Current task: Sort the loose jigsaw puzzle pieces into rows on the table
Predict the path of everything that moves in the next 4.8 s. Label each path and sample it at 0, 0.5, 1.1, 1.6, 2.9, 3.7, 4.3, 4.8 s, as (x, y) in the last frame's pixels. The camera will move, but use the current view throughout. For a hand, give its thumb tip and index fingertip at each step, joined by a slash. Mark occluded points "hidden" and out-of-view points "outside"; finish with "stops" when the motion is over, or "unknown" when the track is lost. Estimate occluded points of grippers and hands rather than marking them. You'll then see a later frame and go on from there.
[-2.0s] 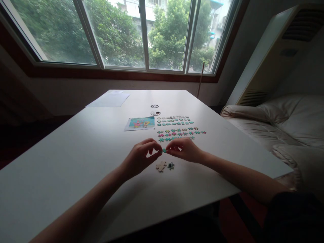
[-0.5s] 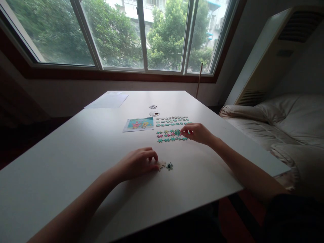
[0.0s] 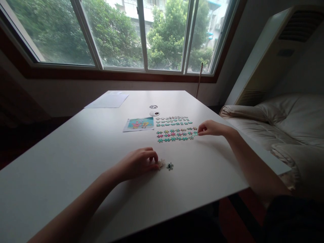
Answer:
red and teal jigsaw piece: (159, 167) (159, 166) (158, 158) (156, 151) (170, 133) (184, 120) (204, 136) (203, 137)
left hand: (158, 167)/(156, 165) (157, 168)/(159, 165) (157, 158)/(158, 163) (158, 147)/(156, 155) (158, 154)/(159, 155) (161, 161)/(165, 160) (157, 158)/(161, 157) (157, 160)/(159, 159)
right hand: (199, 136)/(200, 136) (200, 136)/(201, 136) (175, 151)/(173, 153) (164, 157)/(164, 156) (176, 135)/(175, 134) (189, 122)/(190, 123) (207, 138)/(209, 137) (202, 136)/(206, 137)

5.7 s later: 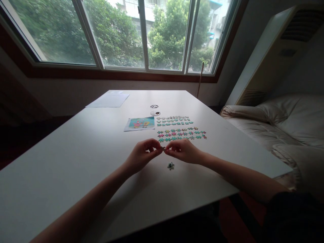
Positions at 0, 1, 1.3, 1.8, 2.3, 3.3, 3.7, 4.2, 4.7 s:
pink multicolored jigsaw piece: (164, 148) (164, 152) (164, 153) (164, 151) (162, 148) (184, 127) (209, 134) stops
left hand: (162, 151)/(160, 150) (165, 155)/(163, 153) (164, 155)/(163, 153) (165, 155)/(165, 151) (163, 152)/(163, 148) (157, 151)/(158, 152) (157, 151)/(158, 153) (157, 150)/(158, 153) (149, 146)/(151, 143)
right hand: (166, 153)/(166, 153) (168, 153)/(168, 153) (169, 154)/(168, 154) (169, 153)/(169, 152) (168, 149)/(167, 149) (188, 128)/(188, 128) (211, 133)/(212, 134) (211, 137)/(212, 137) (204, 131)/(204, 133)

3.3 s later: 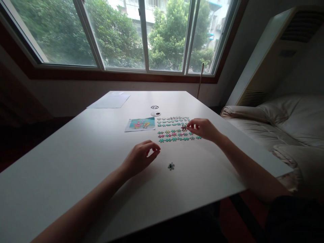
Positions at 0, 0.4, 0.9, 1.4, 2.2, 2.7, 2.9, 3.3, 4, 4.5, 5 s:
pink multicolored jigsaw piece: (184, 128) (209, 134) stops
dark green jigsaw piece: (171, 166) (171, 166) (171, 166) (171, 166) (171, 166) hidden hidden hidden hidden hidden (166, 155)
cartoon reference picture sheet: (141, 124) (141, 124) (141, 124) (141, 124) (138, 127) (135, 152) (138, 154) (137, 156) (137, 154) (134, 153) (133, 152)
left hand: (157, 151)/(159, 153) (157, 151)/(159, 153) (157, 151)/(159, 153) (150, 146)/(151, 144) (145, 140)/(141, 132) (148, 183)/(140, 163) (147, 178)/(145, 165) (133, 143)/(133, 137) (131, 146)/(134, 141) (130, 145)/(134, 141) (157, 155)/(159, 153)
right hand: (188, 129)/(188, 129) (211, 134)/(212, 134) (211, 137)/(212, 137) (204, 131)/(205, 133) (187, 138)/(185, 140) (163, 178)/(155, 165) (163, 179)/(156, 168) (165, 179)/(156, 169) (172, 168)/(173, 163) (172, 163)/(171, 162) (166, 157)/(167, 154)

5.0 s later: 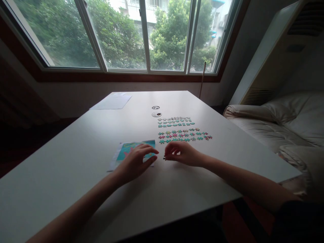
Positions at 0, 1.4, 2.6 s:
dark green jigsaw piece: (165, 158) (170, 139) (193, 117)
right hand: (165, 160)/(166, 156) (175, 140)/(174, 140) (194, 117)/(195, 117)

